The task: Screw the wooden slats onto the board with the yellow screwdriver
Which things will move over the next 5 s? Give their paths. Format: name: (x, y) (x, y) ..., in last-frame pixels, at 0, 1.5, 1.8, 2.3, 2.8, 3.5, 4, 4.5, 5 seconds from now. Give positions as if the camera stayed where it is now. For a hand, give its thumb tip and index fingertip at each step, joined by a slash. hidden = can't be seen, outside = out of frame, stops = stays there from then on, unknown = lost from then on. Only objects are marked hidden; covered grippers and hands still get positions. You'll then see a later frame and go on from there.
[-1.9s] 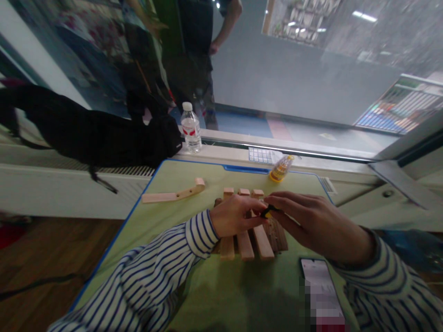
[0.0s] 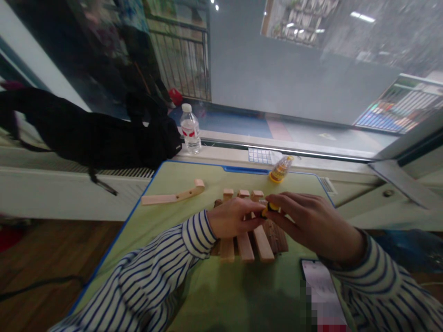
left hand: (263, 222)/(268, 221) (262, 221)/(267, 219) (267, 224)/(270, 211) (265, 220)/(268, 216) (265, 220)/(269, 219) (267, 221)/(270, 213) (266, 222)/(268, 219) (265, 223)/(268, 217) (266, 221)/(269, 215)

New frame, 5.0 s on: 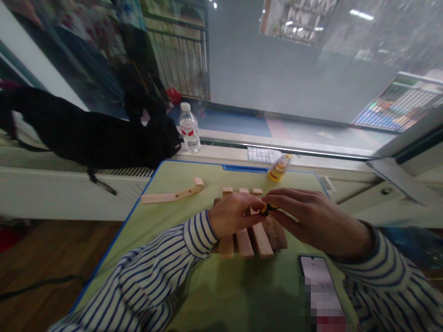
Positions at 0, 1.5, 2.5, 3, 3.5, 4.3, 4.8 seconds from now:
right hand: (273, 217)/(259, 205) (276, 216)/(267, 206) (273, 214)/(266, 203) (275, 215)/(265, 207) (273, 212)/(268, 203) (275, 219)/(261, 203) (274, 216)/(265, 207)

